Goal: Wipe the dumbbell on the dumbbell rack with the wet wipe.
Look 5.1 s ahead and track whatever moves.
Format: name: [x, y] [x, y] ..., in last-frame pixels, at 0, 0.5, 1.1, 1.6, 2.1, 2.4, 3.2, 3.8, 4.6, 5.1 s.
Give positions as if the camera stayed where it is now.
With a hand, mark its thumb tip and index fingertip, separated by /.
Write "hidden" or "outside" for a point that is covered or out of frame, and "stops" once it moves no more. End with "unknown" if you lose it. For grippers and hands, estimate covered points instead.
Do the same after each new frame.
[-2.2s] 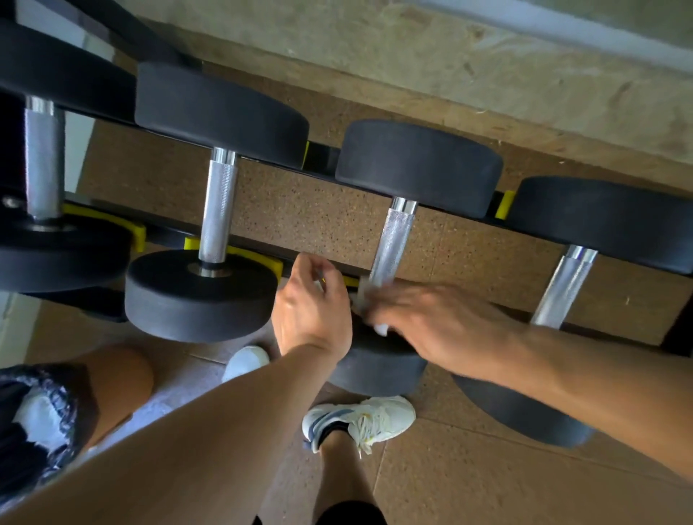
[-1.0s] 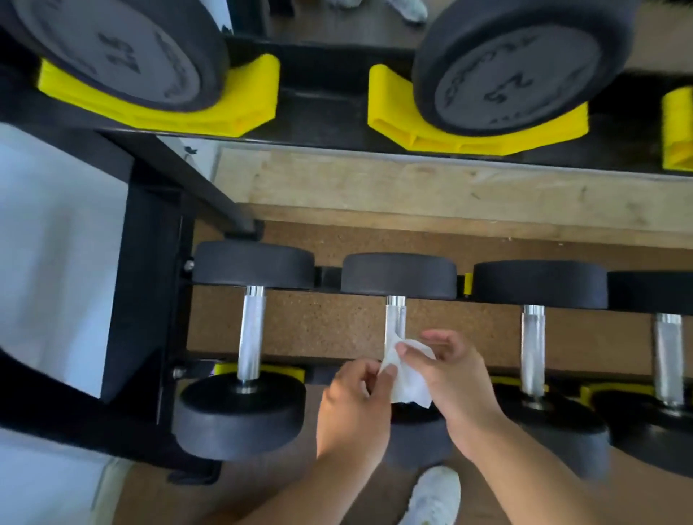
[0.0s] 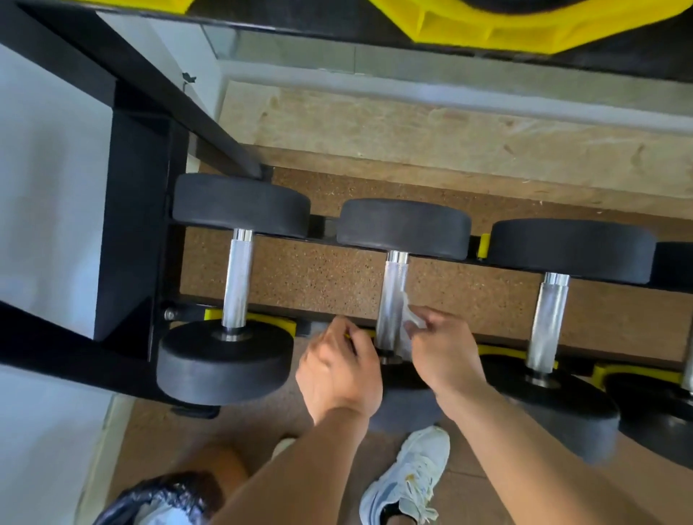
white wet wipe: [409, 325] [407, 298] [404, 335] [406, 338] [410, 344] [407, 313] [373, 300] [371, 296] [388, 313] [394, 324]
left hand: [349, 329]/[356, 347] [350, 334]/[356, 346] [349, 333]/[356, 346] [348, 333]/[354, 340] [345, 330]/[356, 338] [346, 333]/[354, 342] [345, 330]/[354, 341] [346, 332]/[355, 338] [343, 327]/[351, 327] [344, 328]/[353, 332]
right hand: [413, 312]/[413, 291] [419, 294]/[409, 272] [390, 331]/[396, 310] [406, 335]/[396, 339] [410, 330]/[401, 318] [415, 312]/[402, 296] [405, 330]/[378, 321] [406, 301]/[384, 291] [390, 291]/[400, 284] [407, 296]/[401, 313]

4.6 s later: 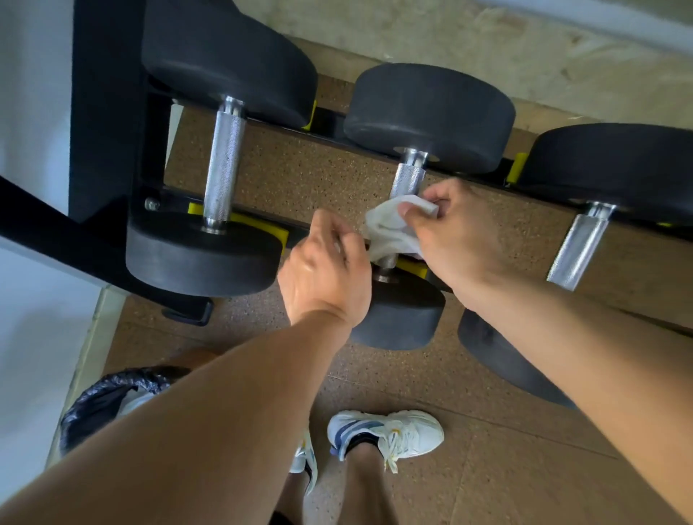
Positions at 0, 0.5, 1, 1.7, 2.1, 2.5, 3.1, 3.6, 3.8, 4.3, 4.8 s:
white wet wipe: [393, 225] [397, 236] [428, 180] [412, 235] [427, 180] [423, 227] [401, 260] [227, 205] [196, 145] [208, 164] [199, 159]
left hand: [338, 230]/[347, 232] [340, 232]/[349, 237] [338, 234]/[349, 241] [342, 237]/[352, 245] [338, 236]/[351, 245] [343, 238]/[352, 247] [337, 237]/[336, 243] [186, 188]/[178, 195] [146, 170]/[148, 180] [130, 169]/[146, 187] [125, 170]/[138, 193]
right hand: [399, 198]/[413, 193] [418, 206]/[407, 223] [429, 168]/[419, 166] [406, 235]/[401, 226] [427, 177]/[424, 164] [432, 228]/[424, 210] [399, 258]/[393, 262] [230, 193]/[234, 198] [206, 157]/[174, 141] [242, 193]/[214, 189] [224, 158]/[191, 154]

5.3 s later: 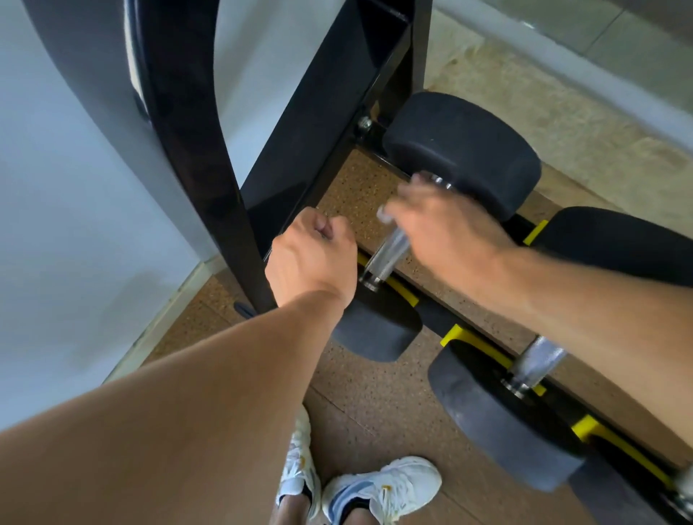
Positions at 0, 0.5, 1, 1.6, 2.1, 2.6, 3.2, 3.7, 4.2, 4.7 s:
white wet wipe: [384, 214] [409, 218] [432, 221] [396, 284] [409, 283] [443, 228] [390, 284] [443, 289] [499, 294] [559, 299]
right hand: [411, 226]/[381, 214] [400, 233]/[383, 220] [449, 208]/[444, 211] [405, 274]/[393, 266] [417, 271]/[403, 260] [437, 227]/[437, 211] [402, 275]/[392, 249] [401, 276]/[376, 264] [385, 272]/[362, 273] [588, 353]/[556, 317]

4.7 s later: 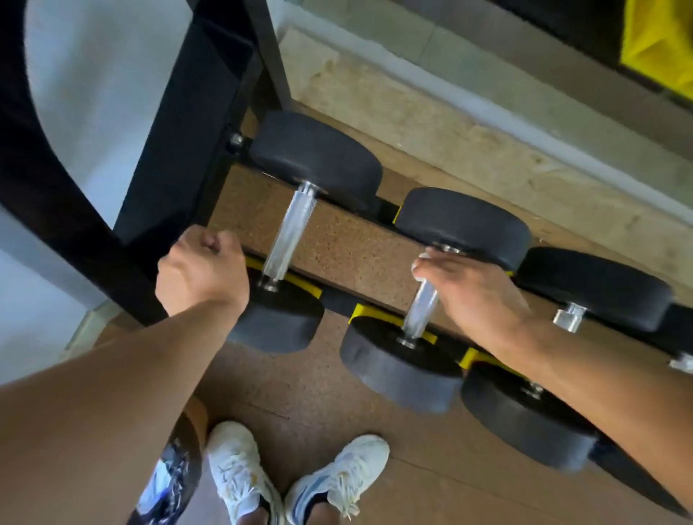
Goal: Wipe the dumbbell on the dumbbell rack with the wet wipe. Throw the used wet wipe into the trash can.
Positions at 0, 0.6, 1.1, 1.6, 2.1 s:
white wet wipe: [422, 263] [431, 263] [295, 492] outside outside
left hand: [213, 232]/[222, 247] [208, 235]/[216, 250] [178, 374]/[182, 401] outside outside
right hand: [450, 298]/[422, 277] [457, 299]/[422, 279] [311, 468]/[307, 464] outside outside

